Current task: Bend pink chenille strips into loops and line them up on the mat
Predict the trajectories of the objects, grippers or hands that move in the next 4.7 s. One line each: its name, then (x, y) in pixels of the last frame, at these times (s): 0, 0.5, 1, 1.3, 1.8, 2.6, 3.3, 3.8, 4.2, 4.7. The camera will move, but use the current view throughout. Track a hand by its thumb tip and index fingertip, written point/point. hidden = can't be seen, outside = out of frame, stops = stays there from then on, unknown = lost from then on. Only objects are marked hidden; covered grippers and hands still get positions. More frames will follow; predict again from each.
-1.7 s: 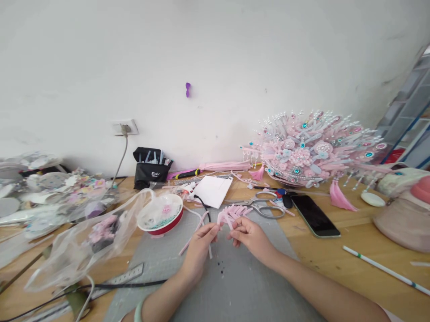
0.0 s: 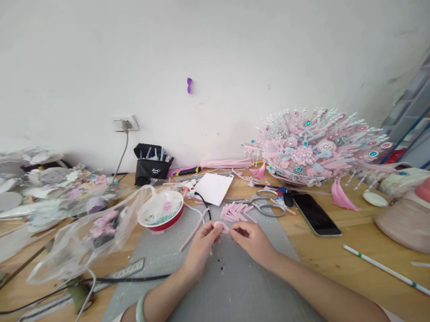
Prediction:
pink chenille strip: (223, 227) (223, 228) (224, 230) (223, 232) (224, 233) (226, 238) (223, 233) (225, 236) (228, 233) (227, 244)
left hand: (223, 224)/(224, 233) (223, 224)/(225, 232) (226, 227)/(225, 236) (230, 232)/(228, 237) (231, 232)/(228, 238) (230, 239)/(230, 243) (229, 231)/(225, 242) (231, 238)/(229, 243) (228, 233)/(226, 242) (229, 242)/(225, 246)
right hand: (231, 232)/(231, 241) (230, 230)/(230, 236) (230, 231)/(232, 238) (230, 232)/(233, 240) (231, 231)/(235, 239) (232, 237)/(237, 242) (233, 237)/(227, 240) (234, 241)/(236, 247) (232, 236)/(229, 239) (233, 242)/(234, 242)

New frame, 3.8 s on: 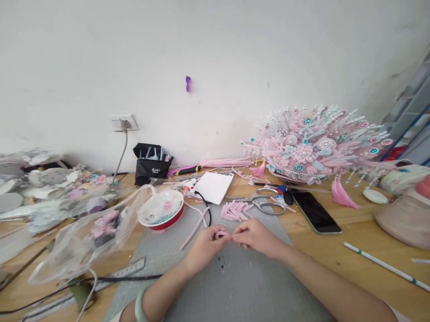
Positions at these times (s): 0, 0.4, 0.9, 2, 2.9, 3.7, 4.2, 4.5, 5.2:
left hand: (232, 236)/(229, 242) (228, 231)/(227, 240) (229, 240)/(226, 244) (227, 228)/(225, 236) (219, 225)/(223, 222) (219, 225)/(222, 225) (219, 224)/(220, 227) (218, 220)/(222, 228) (216, 221)/(224, 226)
right hand: (234, 239)/(236, 245) (232, 235)/(230, 237) (234, 240)/(234, 241) (228, 230)/(229, 240) (229, 233)/(230, 239) (227, 239)/(229, 244) (227, 238)/(230, 243) (229, 235)/(231, 238) (230, 232)/(233, 239)

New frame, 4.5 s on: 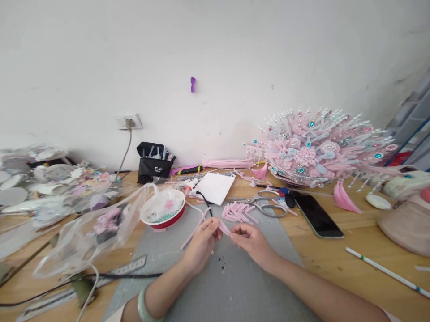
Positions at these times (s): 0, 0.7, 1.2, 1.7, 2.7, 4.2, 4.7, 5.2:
pink chenille strip: (224, 229) (225, 228) (224, 226) (223, 229) (230, 227) (249, 212) stops
pink chenille strip: (196, 228) (196, 228) (196, 228) (196, 228) (196, 228) (204, 215) (232, 229) (228, 225)
left hand: (220, 220)/(223, 228) (218, 221)/(225, 227) (220, 220)/(225, 227) (230, 231)/(227, 237) (233, 234)/(230, 231) (203, 221)/(203, 224) (228, 235)/(229, 240) (222, 231)/(225, 232)
right hand: (230, 236)/(232, 240) (232, 233)/(234, 240) (231, 233)/(232, 238) (230, 235)/(229, 240) (235, 235)/(229, 239) (248, 210)/(250, 221) (242, 215)/(236, 229) (241, 228)/(236, 230)

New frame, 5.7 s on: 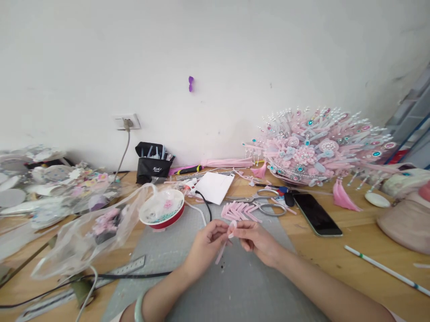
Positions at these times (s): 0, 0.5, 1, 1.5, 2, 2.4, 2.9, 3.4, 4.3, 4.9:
pink chenille strip: (229, 233) (233, 226) (228, 236) (231, 229) (233, 228) (232, 229) (233, 238) (232, 236) (234, 228) (234, 226)
left hand: (232, 235)/(230, 232) (233, 235)/(227, 236) (232, 237)/(230, 237) (233, 234)/(230, 238) (231, 233)/(228, 239) (234, 237)/(230, 240) (234, 241)/(232, 244) (230, 239)/(231, 244) (231, 234)/(230, 242) (232, 231)/(227, 237)
right hand: (232, 232)/(231, 234) (231, 232)/(230, 234) (233, 227)/(230, 231) (235, 226)/(231, 231) (236, 223)/(231, 226) (235, 226)/(232, 230) (239, 238)/(232, 238) (236, 233)/(233, 239) (233, 235)/(232, 235) (233, 230)/(234, 236)

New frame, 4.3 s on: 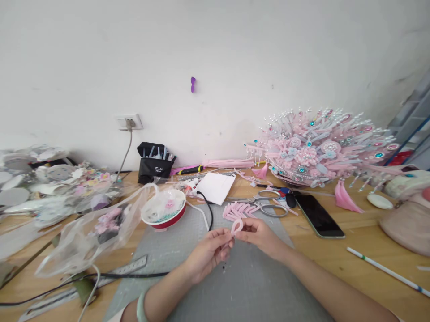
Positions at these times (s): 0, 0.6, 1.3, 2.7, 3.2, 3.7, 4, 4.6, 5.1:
pink chenille strip: (236, 228) (236, 226) (235, 228) (235, 234) (236, 234) (227, 229) (229, 232) (225, 227) (224, 228)
left hand: (233, 234)/(232, 242) (234, 231)/(229, 237) (235, 233)/(230, 236) (237, 246)/(237, 247) (238, 236)/(237, 246) (230, 232)/(234, 229) (233, 234)/(234, 236) (229, 227)/(230, 232) (228, 224)/(228, 232)

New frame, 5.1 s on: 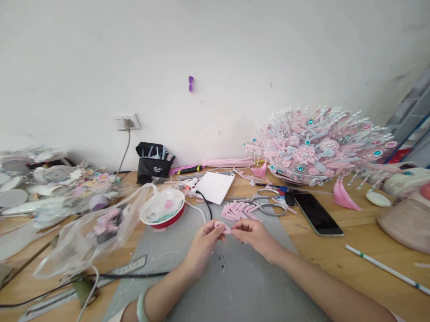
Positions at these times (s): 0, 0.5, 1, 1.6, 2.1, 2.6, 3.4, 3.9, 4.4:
pink chenille strip: (223, 227) (224, 230) (225, 231) (227, 230) (227, 230) (225, 231) (229, 238) stops
left hand: (226, 224)/(227, 232) (232, 232)/(230, 238) (233, 231)/(230, 240) (227, 226)/(228, 232) (224, 224)/(226, 230) (218, 222)/(221, 227) (233, 240)/(230, 246) (232, 236)/(229, 243) (226, 237)/(223, 242)
right hand: (231, 232)/(233, 236) (232, 234)/(233, 243) (231, 235)/(236, 243) (232, 233)/(237, 241) (231, 234)/(235, 243) (230, 236)/(232, 245) (235, 242)/(232, 248) (231, 237)/(233, 243) (232, 242)/(229, 244)

